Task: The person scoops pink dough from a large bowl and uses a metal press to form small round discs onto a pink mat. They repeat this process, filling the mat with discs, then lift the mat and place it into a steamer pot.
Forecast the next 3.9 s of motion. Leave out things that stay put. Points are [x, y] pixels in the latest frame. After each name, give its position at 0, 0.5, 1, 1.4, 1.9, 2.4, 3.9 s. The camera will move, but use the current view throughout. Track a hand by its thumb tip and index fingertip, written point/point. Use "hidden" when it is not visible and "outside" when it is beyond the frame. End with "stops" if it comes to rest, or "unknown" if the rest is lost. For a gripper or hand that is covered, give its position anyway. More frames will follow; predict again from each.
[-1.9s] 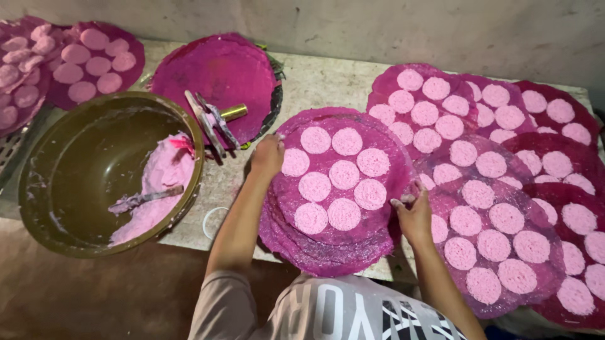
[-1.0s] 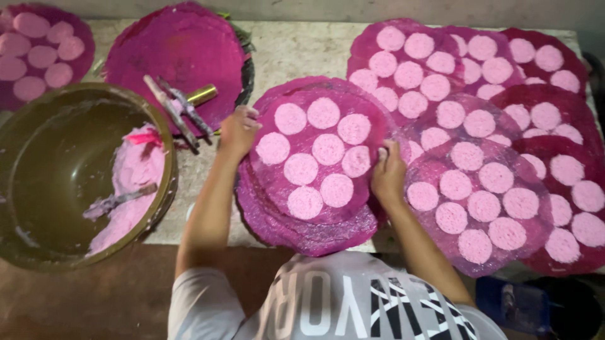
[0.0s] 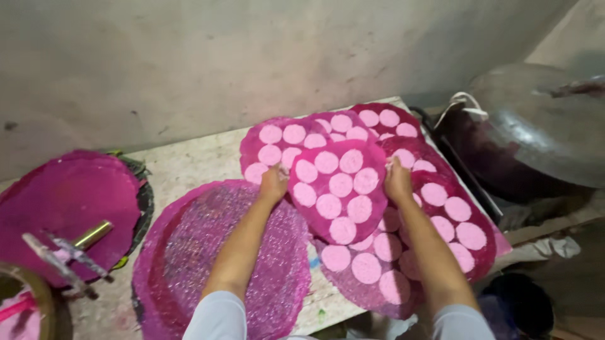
pink mat with dough discs: [338, 189] [312, 176] stops
left hand: [284, 171]/[286, 167] [244, 243]/[239, 232] [314, 306]/[317, 289] [340, 324]/[345, 306] [471, 298]/[469, 281] [453, 291]/[443, 273] [471, 202]/[456, 189]
right hand: [390, 163]/[389, 158] [436, 232]/[439, 226] [366, 302]/[366, 287] [426, 313]/[426, 300] [561, 249]/[557, 240] [586, 118]/[587, 106] unknown

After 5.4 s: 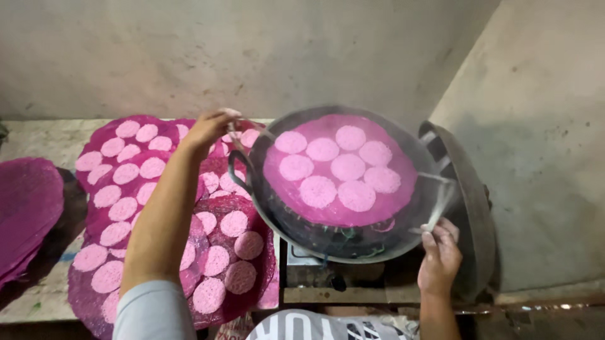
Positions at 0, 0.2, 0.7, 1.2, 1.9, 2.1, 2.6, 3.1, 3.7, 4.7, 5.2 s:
stacked steamer rack with string handles: [338, 200] [340, 198] [333, 166] [49, 291] outside outside outside outside outside outside outside
pink mat with steamed discs: [338, 168] [338, 165] [311, 92] outside outside outside outside outside outside outside outside
left hand: [231, 113]/[240, 116] [257, 108]/[263, 110] outside/[139, 7] outside outside outside outside outside outside outside outside
right hand: [428, 231]/[430, 221] [442, 166]/[434, 153] [448, 13]/[439, 7] [57, 80]/[50, 79] outside outside outside outside outside outside outside

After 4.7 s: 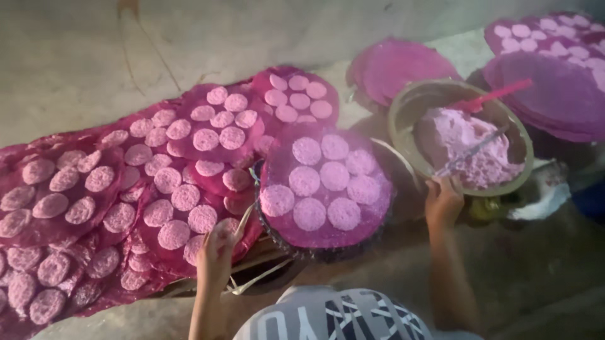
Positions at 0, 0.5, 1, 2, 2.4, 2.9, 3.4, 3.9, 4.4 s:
pink mat with steamed discs: [324, 186] [317, 182] [320, 180] [133, 133] [142, 150] stops
pink mat with steamed discs: hidden hidden hidden [318, 172] [318, 172] [318, 172] [321, 176] [322, 165] [77, 222]
left hand: [231, 233]/[226, 220] [240, 163]/[242, 158] [266, 147]/[265, 142] [23, 130]/[28, 121] [138, 224]/[147, 216] [253, 189]/[250, 177] [266, 184]/[258, 179] [262, 174]/[255, 173] outside
right hand: [429, 177]/[433, 175] [384, 175]/[389, 172] [378, 172]/[390, 167] [184, 77]/[188, 68] [327, 179]/[336, 173] [398, 198]/[404, 190] [367, 137]/[368, 133] [361, 113]/[365, 115] [161, 154]/[156, 144]

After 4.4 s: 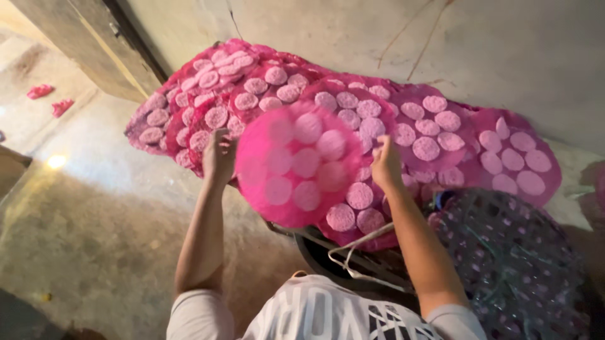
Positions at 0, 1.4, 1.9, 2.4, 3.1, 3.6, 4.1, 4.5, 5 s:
pink mat with steamed discs: [298, 165] [275, 177] stops
woven lattice tray with green string: [512, 263] [566, 249] outside stops
pink mat with steamed discs: hidden [485, 276] [485, 276] [485, 276] [485, 276] [485, 276] [485, 276] [485, 276] [480, 264]
dark blue spacer cap: hidden [454, 310] [454, 310] [453, 310] outside outside hidden hidden hidden
magenta spacer cap: hidden [570, 331] [562, 328] [554, 324] hidden hidden hidden hidden hidden
left hand: [235, 138]/[229, 131] [456, 245]/[453, 227] [447, 280]/[442, 258] [461, 330]/[468, 289] outside/[542, 326] [445, 268]/[443, 235] [450, 263]/[451, 232] [432, 235]/[427, 210] [408, 232]/[406, 218]
right hand: [376, 145]/[379, 136] outside [525, 226]/[554, 206] [574, 295]/[603, 277] outside outside outside outside outside

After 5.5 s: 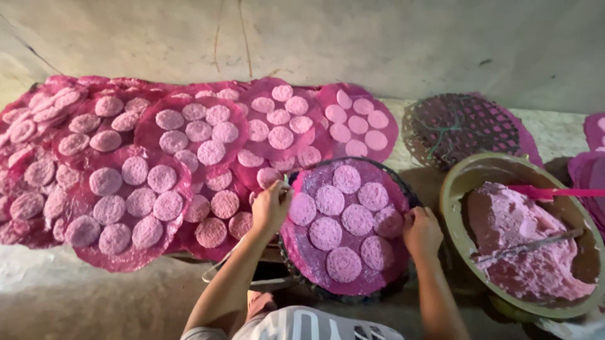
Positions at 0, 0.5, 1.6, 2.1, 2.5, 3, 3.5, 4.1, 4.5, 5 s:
pink mat with steamed discs: [345, 225] [341, 136] [318, 116] stops
black woven lattice tray: hidden [356, 238] [361, 209] [467, 124] [467, 124] [467, 124] [468, 115] [400, 155] [338, 225] [293, 178]
magenta spacer cap: hidden hidden hidden [367, 268] [367, 268] [367, 268] [367, 268] [367, 268] [366, 274] [366, 283]
left hand: [292, 192]/[287, 188] [277, 81]/[273, 81] [274, 200]/[274, 191] [246, 215]/[246, 201] [264, 214]/[263, 201] [263, 209]/[262, 198] [210, 229]/[206, 217] [275, 189]/[288, 178] [274, 218]/[274, 206] [214, 210]/[213, 194]
right hand: [407, 215]/[412, 216] [407, 110]/[413, 109] [442, 251]/[442, 241] [511, 165]/[517, 164] [428, 199]/[438, 184] [472, 176]/[481, 168] [489, 134]/[520, 141] [470, 212]/[470, 196] [415, 266]/[410, 251] [349, 288]/[376, 270]

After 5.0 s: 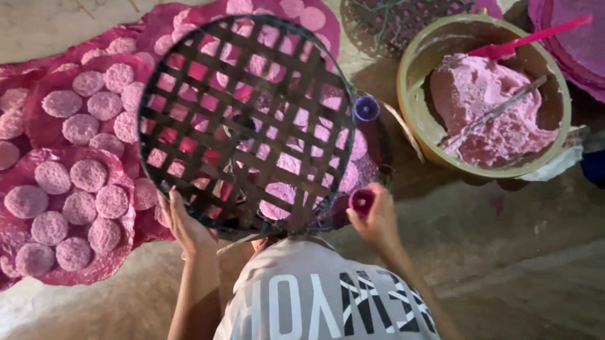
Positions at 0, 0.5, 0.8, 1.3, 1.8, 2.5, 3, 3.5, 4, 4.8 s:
pink mat with steamed discs: [241, 42] [241, 42] [241, 42] [241, 42] [241, 42] [253, 44] [253, 46] [258, 34] [267, 35] [331, 80]
black woven lattice tray: [246, 125] [326, 151] [333, 146] [333, 144] [348, 144] stops
left hand: [174, 194]/[164, 179] [264, 186]/[261, 178] [283, 182]/[262, 174] [277, 183]/[258, 176] [197, 119]/[185, 111] [209, 51]/[198, 49] [213, 60]/[210, 50] [209, 32]/[210, 20] [217, 44]/[207, 29] [257, 72]/[242, 42]
right hand: [346, 210]/[366, 184] [400, 172]/[401, 156] [403, 158]/[405, 146] [406, 158]/[414, 145] [339, 72]/[338, 61] [314, 38]/[318, 42] [300, 27]/[312, 30] [305, 6]/[313, 1] [326, 8]/[324, 5] [396, 49]/[403, 55]

